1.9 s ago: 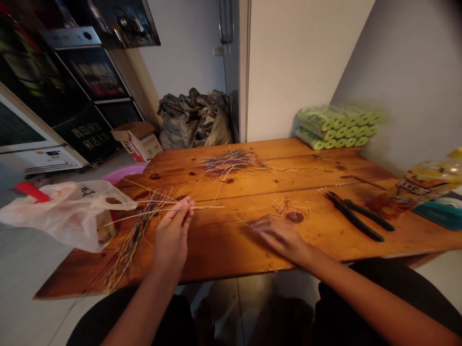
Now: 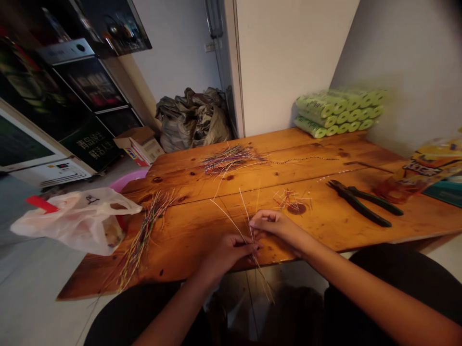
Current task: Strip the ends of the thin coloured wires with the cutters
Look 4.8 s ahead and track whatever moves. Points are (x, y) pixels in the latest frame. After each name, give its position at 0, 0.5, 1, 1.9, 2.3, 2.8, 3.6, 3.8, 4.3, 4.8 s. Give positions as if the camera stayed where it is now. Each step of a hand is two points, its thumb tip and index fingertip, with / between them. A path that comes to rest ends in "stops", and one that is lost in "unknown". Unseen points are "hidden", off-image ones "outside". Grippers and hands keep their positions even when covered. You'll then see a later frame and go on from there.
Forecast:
small bunch of thin pale wires: (253, 242) (257, 255) (251, 245) (250, 244) (252, 243) (251, 240) (253, 247) (255, 252) (258, 269) (256, 242)
left hand: (262, 244)/(262, 247) (268, 258)/(272, 262) (262, 243)/(262, 245) (260, 239)/(260, 240) (259, 240)/(259, 240) (260, 241)/(261, 243) (265, 249)/(265, 254) (268, 256)/(266, 256) (268, 274)/(266, 268) (251, 238)/(252, 234)
right hand: (251, 222)/(253, 226) (262, 208)/(262, 211) (258, 208)/(245, 214) (285, 188)/(279, 188) (254, 225)/(255, 221) (249, 231)/(252, 235) (251, 239)/(245, 238) (251, 245)/(243, 246) (249, 254)/(242, 261) (252, 238)/(254, 245)

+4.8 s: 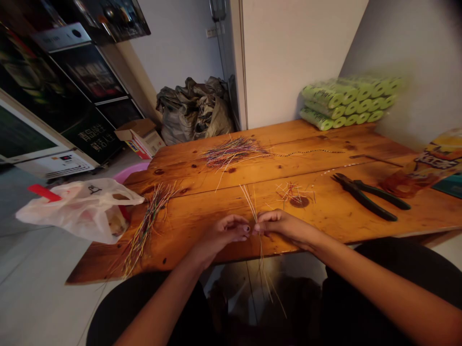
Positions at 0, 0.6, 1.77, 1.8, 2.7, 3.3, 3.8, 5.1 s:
small bunch of thin pale wires: (258, 234) (250, 223) (225, 207) (225, 207) (225, 206) (213, 201) (213, 202) (252, 231)
left hand: (254, 229)/(254, 225) (244, 216)/(243, 216) (226, 206)/(223, 207) (226, 206)/(223, 207) (226, 205)/(223, 206) (215, 201)/(212, 202) (216, 202)/(213, 204) (256, 233)/(258, 232)
right hand: (254, 229)/(256, 236) (254, 225)/(253, 231) (279, 211)/(272, 206) (278, 211)/(271, 206) (263, 225)/(257, 217) (247, 259)/(244, 255) (248, 263)/(250, 267) (259, 232)/(259, 235)

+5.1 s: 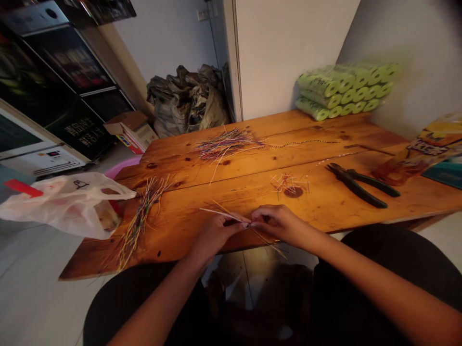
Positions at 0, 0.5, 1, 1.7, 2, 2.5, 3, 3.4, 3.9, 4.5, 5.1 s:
left hand: (249, 224)/(251, 223) (244, 215)/(245, 214) (244, 217)/(242, 214) (249, 219)/(250, 220) (245, 216)/(245, 221) (247, 219)/(249, 222) (245, 216)/(247, 220) (249, 219)/(252, 222) (246, 216)/(246, 220) stops
right hand: (252, 223)/(252, 226) (248, 222)/(247, 221) (251, 221)/(245, 220) (252, 222)/(254, 225) (249, 221)/(248, 223) (251, 217)/(254, 224) (255, 211)/(253, 222) (254, 225)/(259, 226) (254, 218)/(251, 209) (253, 222)/(248, 225) (254, 217)/(252, 218)

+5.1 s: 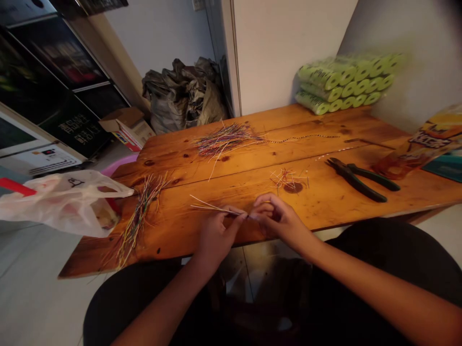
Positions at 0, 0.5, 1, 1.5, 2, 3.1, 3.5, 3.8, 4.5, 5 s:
small bunch of thin pale wires: (244, 214) (247, 220) (246, 217) (246, 220) (231, 203) (235, 204) (235, 205) (231, 203) (238, 206) (243, 209)
left hand: (244, 213)/(246, 218) (250, 218)/(250, 224) (247, 215)/(247, 220) (248, 218)/(246, 222) (230, 201)/(234, 205) (236, 204)/(237, 205) (237, 205)/(238, 206) (231, 201)/(234, 202) (241, 208)/(242, 211) (246, 211)/(247, 218)
right hand: (254, 213)/(251, 214) (250, 226)/(257, 230) (252, 218)/(249, 208) (253, 221)/(260, 225) (256, 212)/(255, 224) (255, 211)/(257, 225) (255, 212)/(257, 226) (255, 211)/(259, 225) (252, 215)/(254, 228) (250, 217)/(251, 222)

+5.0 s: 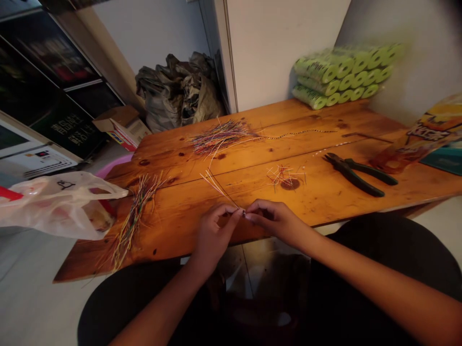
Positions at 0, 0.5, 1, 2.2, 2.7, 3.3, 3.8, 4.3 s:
left hand: (242, 210)/(243, 217) (246, 215)/(245, 221) (236, 206)/(242, 207) unknown
right hand: (246, 216)/(247, 221) (250, 223)/(252, 229) (249, 208)/(248, 219) (245, 212)/(245, 224) (242, 217)/(242, 228) (241, 222)/(244, 231) stops

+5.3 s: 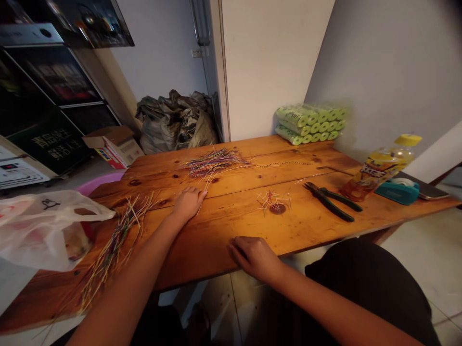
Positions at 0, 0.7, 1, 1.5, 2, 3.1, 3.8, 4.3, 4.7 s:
single thin pale yellow wire: (206, 187) (212, 190) (216, 181) (219, 182) (217, 182) (211, 177) (210, 178) (211, 180) (216, 193)
left hand: (206, 192)/(203, 193) (204, 188)/(201, 191) (214, 183)/(210, 184) (222, 191)/(214, 181) (222, 190)/(215, 181) (223, 191)/(215, 182) (225, 198)/(217, 178) (225, 196)/(218, 186) (227, 225)/(220, 208)

